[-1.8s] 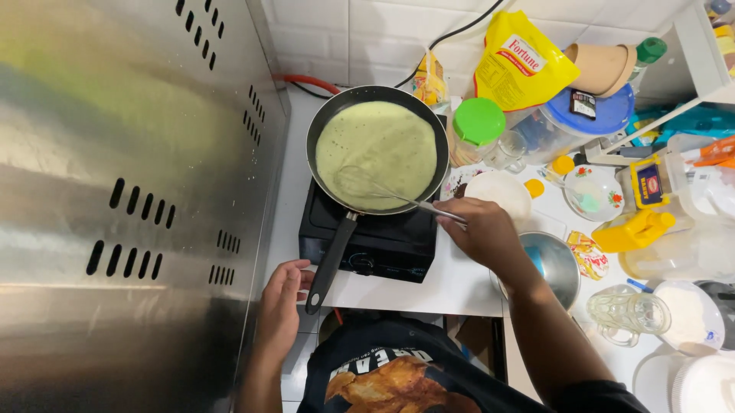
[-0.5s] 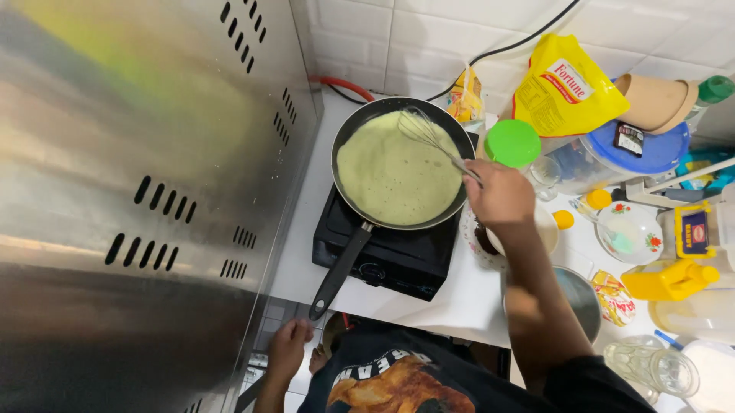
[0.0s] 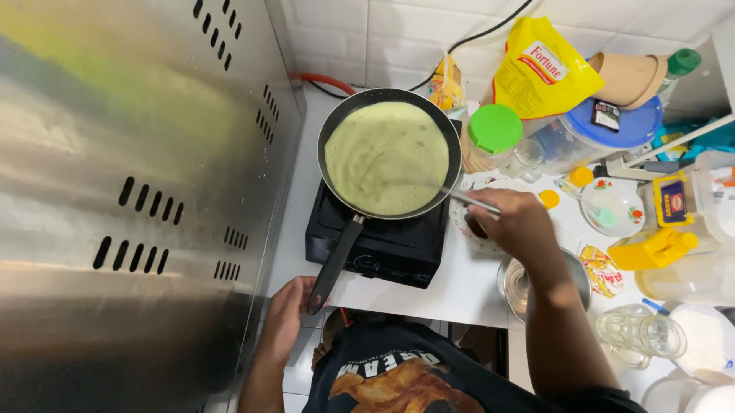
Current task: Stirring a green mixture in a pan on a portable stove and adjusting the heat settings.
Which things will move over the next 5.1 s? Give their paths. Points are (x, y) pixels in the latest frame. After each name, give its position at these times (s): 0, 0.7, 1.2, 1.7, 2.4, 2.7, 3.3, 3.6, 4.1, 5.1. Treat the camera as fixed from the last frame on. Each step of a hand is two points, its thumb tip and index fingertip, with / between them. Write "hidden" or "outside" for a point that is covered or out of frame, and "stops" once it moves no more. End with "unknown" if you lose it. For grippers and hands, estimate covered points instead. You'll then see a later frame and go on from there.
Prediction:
metal wire whisk: (442, 192) (434, 210) (431, 163) (442, 154) (438, 196) (436, 206) (422, 211) (424, 200) (409, 179) (418, 142)
left hand: (299, 281)/(324, 286) (309, 268)/(334, 276) (301, 274)/(325, 276) (304, 272)/(328, 276) (315, 267)/(337, 269) (318, 267)/(337, 271) (326, 266)/(339, 263) (320, 267)/(334, 261) (308, 269)/(323, 260) (306, 276)/(322, 268)
right hand: (468, 209)/(467, 197) (473, 233)/(469, 217) (456, 196)/(454, 183) (460, 184)/(456, 172) (478, 214)/(474, 203) (470, 234)/(465, 218) (446, 235)/(445, 219) (446, 222)/(447, 208) (434, 197)/(433, 184) (430, 172)/(431, 160)

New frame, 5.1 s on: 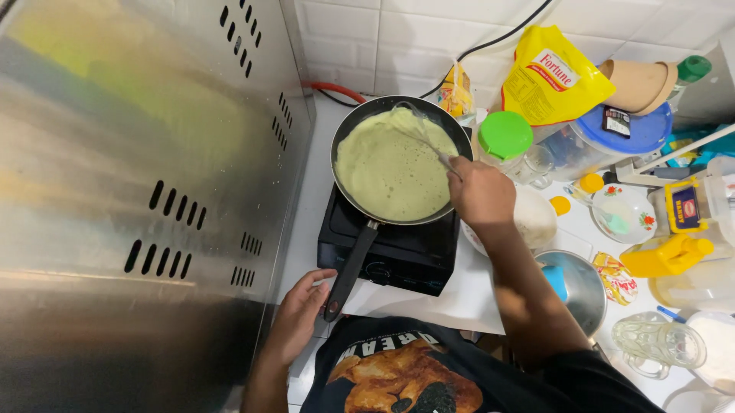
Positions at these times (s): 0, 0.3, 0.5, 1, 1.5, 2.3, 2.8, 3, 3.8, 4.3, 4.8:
metal wire whisk: (434, 149) (445, 151) (455, 176) (464, 208) (446, 220) (423, 197) (420, 183) (461, 170) (481, 181) (434, 212) (447, 188)
left hand: (325, 284)/(339, 275) (333, 282)/(346, 277) (349, 283)/(356, 272) (353, 279)/(357, 267) (355, 279)/(351, 265) (356, 279)/(355, 266) (355, 279)/(355, 269) (354, 278)/(354, 267) (353, 282)/(352, 272) (352, 286)/(352, 275) (342, 286)/(348, 280)
right hand: (447, 179)/(447, 168) (463, 180)/(464, 164) (477, 200)/(476, 187) (492, 233)/(488, 220) (489, 245)/(484, 236) (456, 212)/(452, 197) (453, 202)/(448, 187) (477, 205)/(474, 188) (512, 211)/(517, 207) (459, 230)/(458, 218) (468, 216)/(466, 199)

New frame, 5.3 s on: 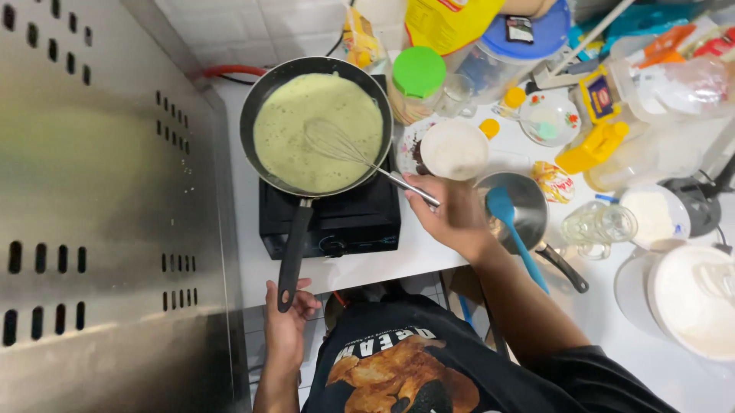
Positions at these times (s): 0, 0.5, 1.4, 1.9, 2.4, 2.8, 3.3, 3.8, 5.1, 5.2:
metal wire whisk: (371, 164) (549, 196) (525, 228) (505, 235) (498, 232) (497, 226) (457, 226) stops
blue silicone spatula: (516, 237) (516, 237) (523, 235) (599, 263) (611, 237) (571, 215) (406, 109) (358, 117) (354, 151) (340, 160)
left hand: (268, 285)/(309, 283) (334, 294)/(348, 296) (536, 268)/(509, 286) (498, 257)/(479, 277) (500, 242)/(486, 263) (492, 234)/(483, 251) (419, 307)/(422, 281) (265, 298)/(262, 288) (273, 266)/(274, 253) (274, 266)/(277, 254)
right hand: (409, 196)/(407, 179) (535, 234)/(548, 243) (502, 277)/(505, 285) (535, 311)/(555, 290) (565, 295)/(579, 278) (564, 271)/(577, 247) (460, 140)/(447, 126) (398, 134)/(387, 128) (385, 173)/(381, 164) (375, 173)/(374, 165)

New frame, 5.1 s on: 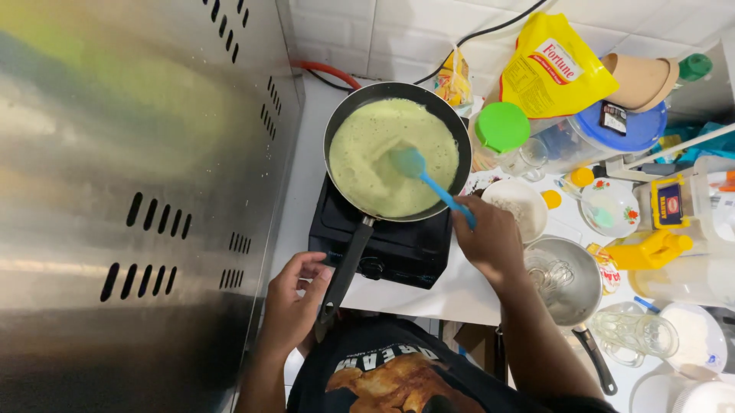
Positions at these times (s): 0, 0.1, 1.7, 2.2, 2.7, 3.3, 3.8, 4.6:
blue silicone spatula: (434, 187) (416, 191) (455, 183) (424, 189) (465, 187) (449, 203) (425, 155) (412, 179)
right hand: (453, 215)/(449, 204) (442, 212)/(441, 203) (472, 199)/(476, 194) (454, 201)/(452, 196) (485, 206)/(481, 205) (470, 211)/(466, 204) (454, 176)/(451, 171) (440, 183)/(433, 178)

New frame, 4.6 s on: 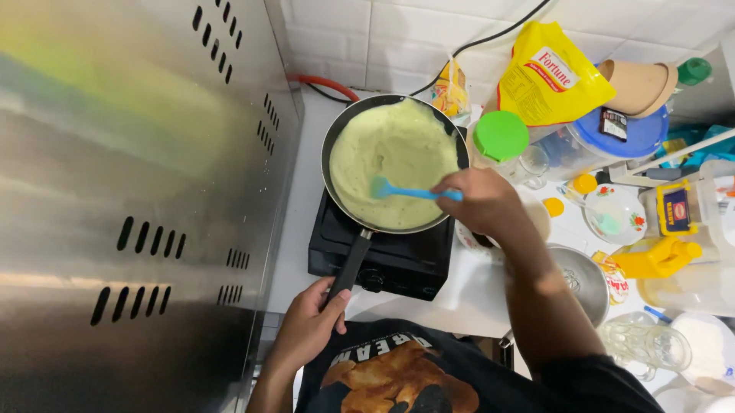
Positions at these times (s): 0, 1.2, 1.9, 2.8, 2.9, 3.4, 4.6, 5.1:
blue silicone spatula: (413, 193) (361, 105) (470, 166) (443, 216) (452, 195) (421, 203) (447, 190) (419, 166)
left hand: (347, 292)/(355, 294) (351, 295)/(339, 280) (353, 294)/(349, 289) (353, 294)/(349, 287) (353, 294)/(350, 286) (354, 294)/(346, 282) (348, 297)/(346, 289) (347, 299)/(346, 291)
right hand: (442, 196)/(435, 191) (405, 70)/(396, 74) (511, 182)/(517, 194) (469, 225)/(466, 224) (471, 216)/(470, 218) (453, 212)/(452, 207) (473, 197)/(465, 196) (448, 183)/(445, 185)

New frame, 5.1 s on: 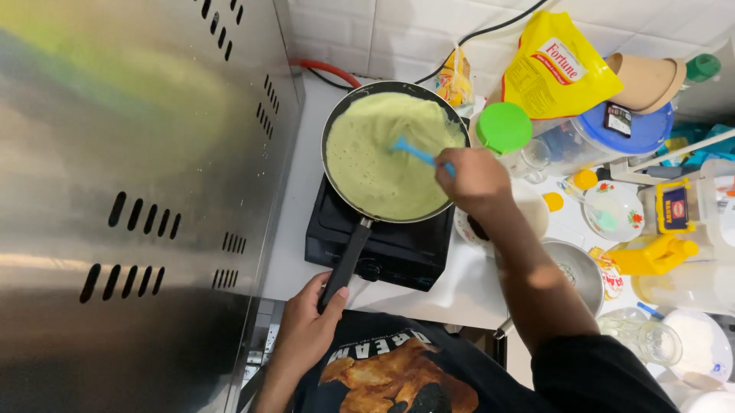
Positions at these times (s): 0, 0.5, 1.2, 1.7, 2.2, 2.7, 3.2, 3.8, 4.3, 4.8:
blue silicone spatula: (420, 155) (428, 195) (403, 174) (414, 183) (432, 163) (409, 144) (419, 180) (389, 102) (450, 112) (424, 215)
left hand: (344, 288)/(343, 280) (338, 286)/(338, 276) (337, 287)/(337, 277) (332, 288)/(334, 277) (329, 287)/(330, 276) (330, 285)/(333, 275) (339, 282)/(339, 272) (349, 283)/(341, 268) stops
right hand: (449, 173)/(446, 175) (453, 195)/(454, 192) (435, 182)/(430, 177) (443, 185)/(437, 185) (454, 173)/(450, 172) (434, 165)/(433, 167) (448, 183)/(442, 183) (450, 88)/(433, 83) (506, 131)/(480, 112) (452, 234)/(441, 217)

